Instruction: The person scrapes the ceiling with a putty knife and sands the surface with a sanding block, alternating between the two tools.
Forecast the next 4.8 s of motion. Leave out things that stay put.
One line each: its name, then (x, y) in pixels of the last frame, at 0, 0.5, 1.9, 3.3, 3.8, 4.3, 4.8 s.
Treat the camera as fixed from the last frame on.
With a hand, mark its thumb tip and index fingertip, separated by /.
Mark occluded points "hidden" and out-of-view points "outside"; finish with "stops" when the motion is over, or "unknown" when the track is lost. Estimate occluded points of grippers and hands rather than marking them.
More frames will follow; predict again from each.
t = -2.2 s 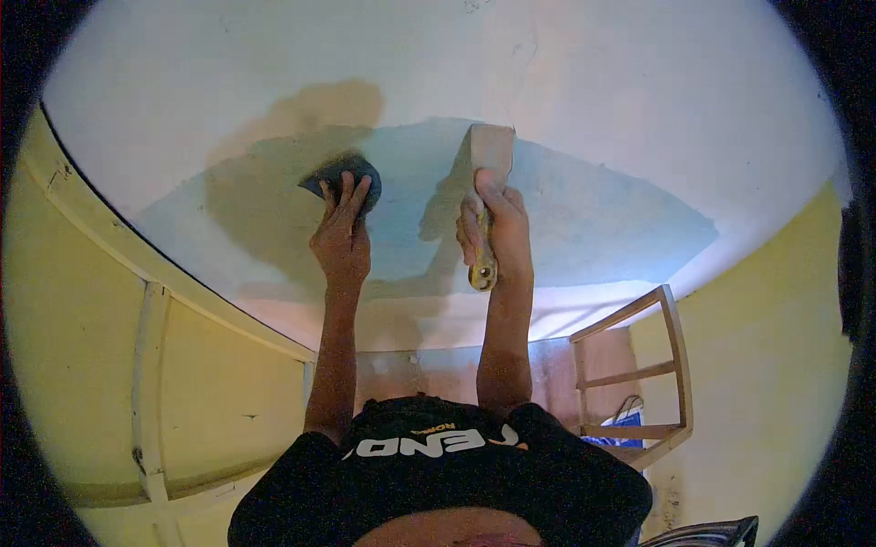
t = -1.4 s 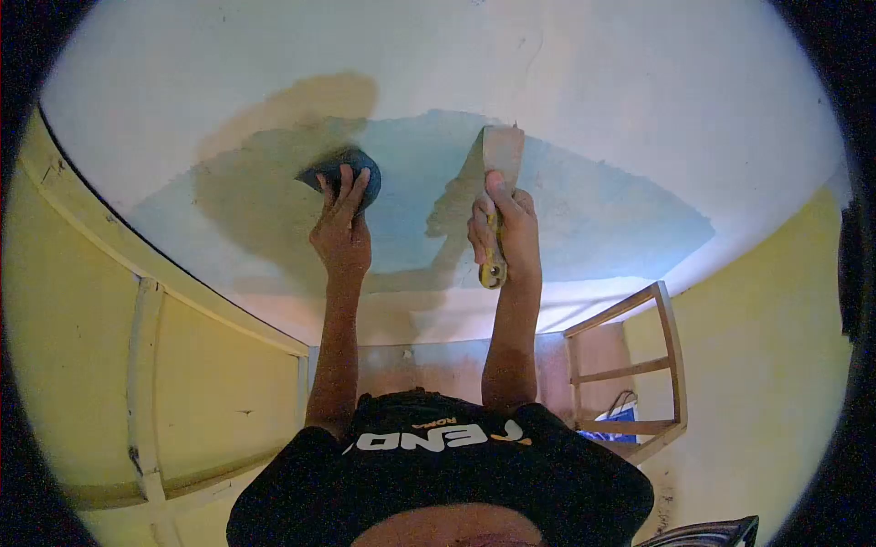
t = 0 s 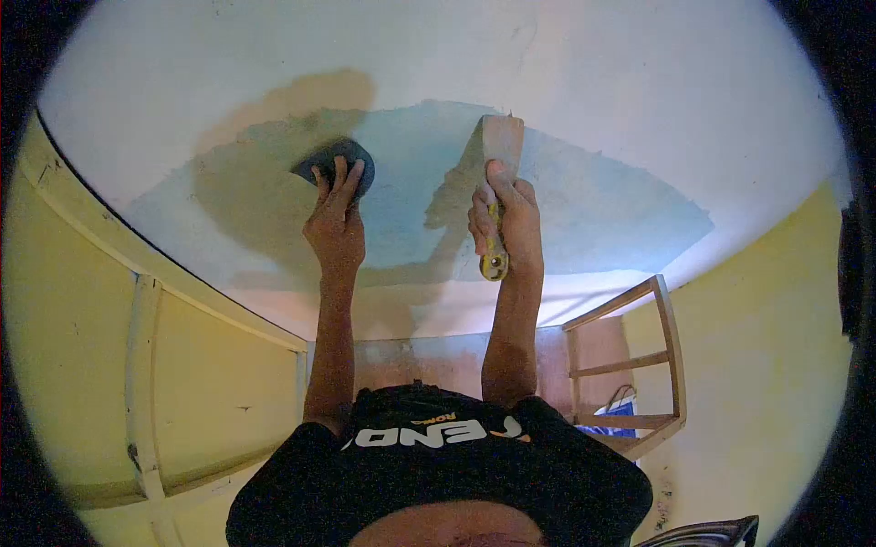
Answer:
putty knife with yellow handle: (498, 194) (492, 195) (481, 195) (481, 189) (479, 192) (487, 190) (490, 193)
right hand: (494, 159)/(489, 197) (490, 159)/(483, 196) (481, 161)/(474, 199) (478, 155)/(474, 194) (474, 159)/(469, 191) (483, 158)/(478, 188) (481, 159)/(479, 196)

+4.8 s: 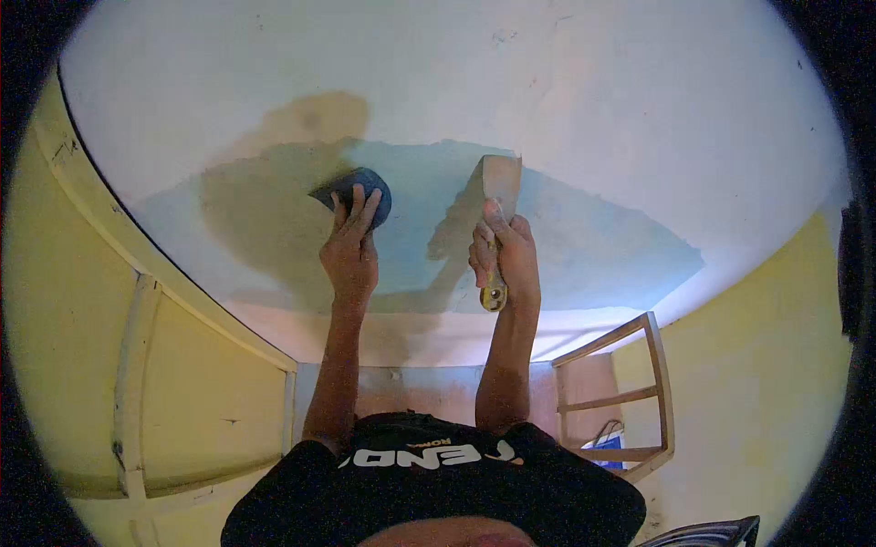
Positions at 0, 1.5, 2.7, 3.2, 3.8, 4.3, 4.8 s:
putty knife with yellow handle: (497, 230) (516, 351) (503, 201) (506, 208) (506, 201) (501, 206) (494, 206)
dark sanding pad: (355, 196) (436, 253) (314, 283) (314, 272) (320, 276) (319, 280) (321, 284)
left hand: (365, 224)/(374, 191) (432, 282)/(448, 254) (319, 307)/(311, 294) (316, 299)/(310, 285) (320, 305)/(315, 286) (321, 308)/(313, 293) (321, 311)/(314, 297)
right hand: (491, 198)/(487, 232) (522, 331)/(504, 351) (488, 202)/(514, 175) (495, 209)/(518, 183) (497, 200)/(516, 177) (488, 204)/(511, 180) (481, 203)/(501, 181)

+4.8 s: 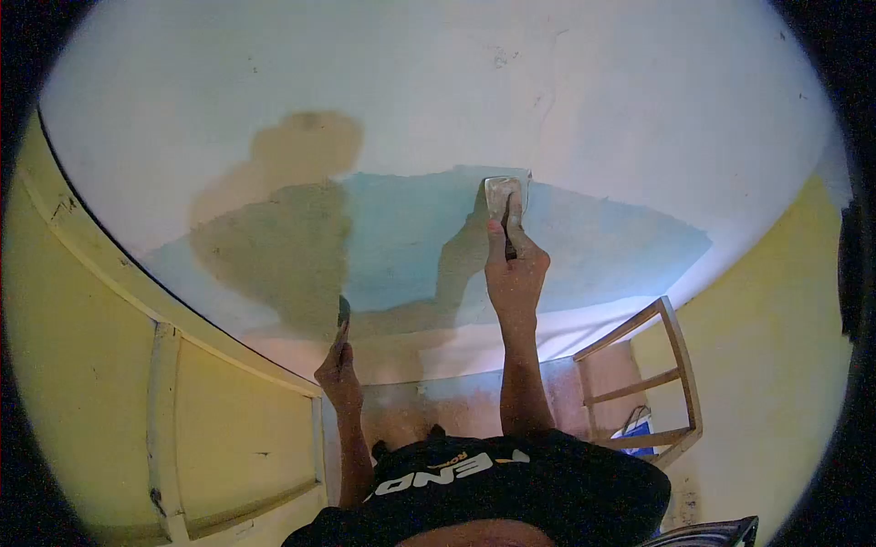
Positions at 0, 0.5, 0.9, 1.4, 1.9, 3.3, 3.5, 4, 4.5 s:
putty knife with yellow handle: (508, 224) (510, 224) (514, 224) (504, 226) (514, 224) (506, 350) (533, 338) (489, 283) (426, 234)
dark sanding pad: (344, 316) (333, 323) (328, 325) (338, 322) (312, 334) (418, 205) (420, 252) (335, 321) (295, 327)
left hand: (347, 343)/(339, 329) (340, 350)/(331, 335) (334, 356)/(326, 340) (341, 353)/(334, 336) (319, 362)/(310, 344) (421, 244)/(445, 207) (413, 281)/(435, 248) (340, 349)/(339, 342) (293, 357)/(294, 340)
right hand: (495, 223)/(512, 198) (497, 221)/(517, 194) (503, 218)/(521, 192) (490, 221)/(511, 194) (502, 217)/(523, 192) (489, 348)/(502, 319) (523, 324)/(533, 300) (478, 284)/(488, 253) (413, 244)/(422, 218)

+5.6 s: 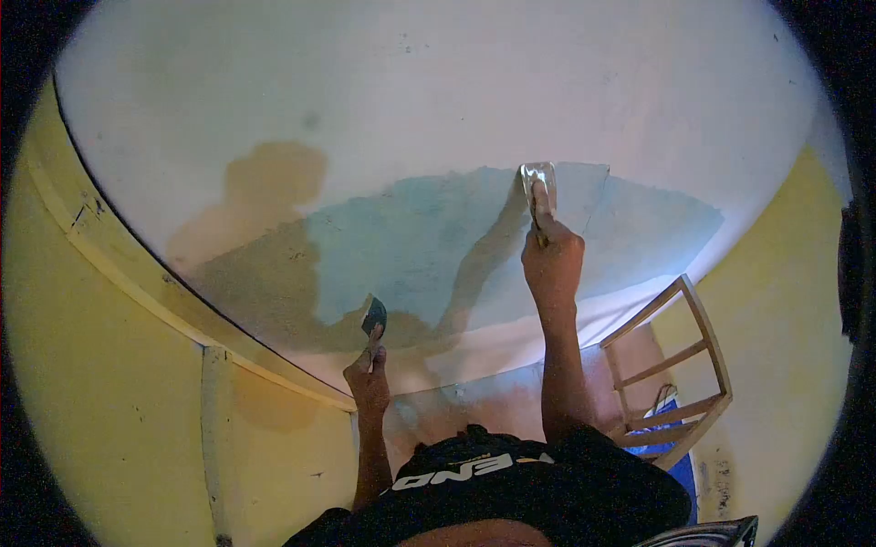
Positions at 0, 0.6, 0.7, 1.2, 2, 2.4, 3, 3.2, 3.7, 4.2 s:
putty knife with yellow handle: (539, 211) (538, 221) (541, 211) (574, 243) (548, 238) (547, 236) (541, 246) stops
dark sanding pad: (374, 319) (380, 322) (380, 322) (392, 325) (400, 320) (403, 330) (404, 347) (404, 348) (422, 345) (423, 341)
left hand: (383, 348)/(379, 341) (384, 351)/(379, 337) (389, 351)/(384, 344) (397, 354)/(392, 344) (405, 349)/(400, 337) (408, 361)/(405, 350) (409, 376)/(403, 365) (410, 375)/(405, 369) (423, 375)/(419, 360) (423, 371)/(417, 355)
right hand: (536, 231)/(533, 208) (537, 235)/(534, 234) (534, 225)/(533, 216) (567, 225)/(562, 203) (549, 206)/(539, 241) (546, 202)/(538, 235) (538, 210)/(531, 245) (533, 212)/(530, 247) (534, 206)/(529, 244) (539, 206)/(534, 245)

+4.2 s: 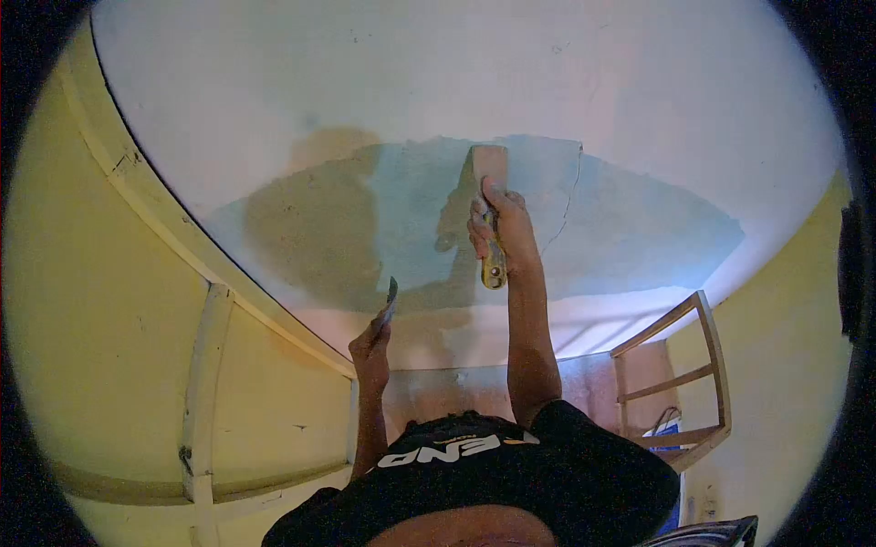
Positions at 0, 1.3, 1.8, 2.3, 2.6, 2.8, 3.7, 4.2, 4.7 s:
putty knife with yellow handle: (491, 213) (491, 202) (486, 205) (480, 201) (476, 213) (474, 208) (477, 215) (481, 210) (485, 208)
dark sanding pad: (390, 298) (397, 285) (393, 286) (383, 287) (383, 287) (383, 286) (378, 271) (403, 197) (403, 197)
left hand: (385, 326)/(384, 311) (392, 317)/(391, 301) (390, 317)/(388, 313) (378, 318)/(378, 304) (379, 318)/(378, 305) (380, 317)/(379, 305) (376, 306)/(381, 281) (404, 229)/(422, 190) (406, 227)/(422, 191)
right hand: (489, 174)/(482, 211) (491, 165)/(484, 203) (484, 169)/(478, 204) (479, 168)/(472, 203) (473, 175)/(466, 210) (471, 173)/(464, 208) (473, 175)/(469, 210) (477, 174)/(470, 207) (482, 169)/(475, 202)

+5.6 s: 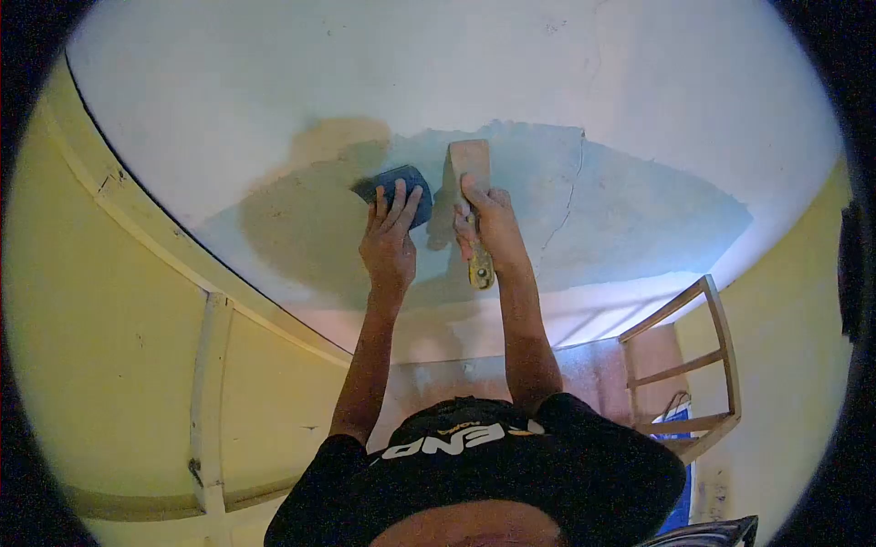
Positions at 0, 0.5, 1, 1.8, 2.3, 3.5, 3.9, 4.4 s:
putty knife with yellow handle: (475, 211) (470, 214) (464, 214) (486, 249) (572, 312) (597, 302) (587, 309) (603, 310)
dark sanding pad: (396, 194) (396, 195) (394, 195) (401, 187) (463, 155) (394, 153) (441, 144) (451, 168)
left hand: (400, 225)/(415, 186) (400, 225)/(414, 185) (399, 228)/(415, 187) (406, 219)/(420, 177) (476, 194)/(480, 144) (425, 185)/(406, 146) (465, 190)/(464, 136) (459, 201)/(466, 156)
right hand: (467, 172)/(460, 210) (460, 176)/(459, 209) (455, 174)/(452, 209) (482, 218)/(478, 243) (577, 285)/(565, 308) (615, 279)/(591, 293) (603, 282)/(581, 306) (621, 286)/(596, 306)

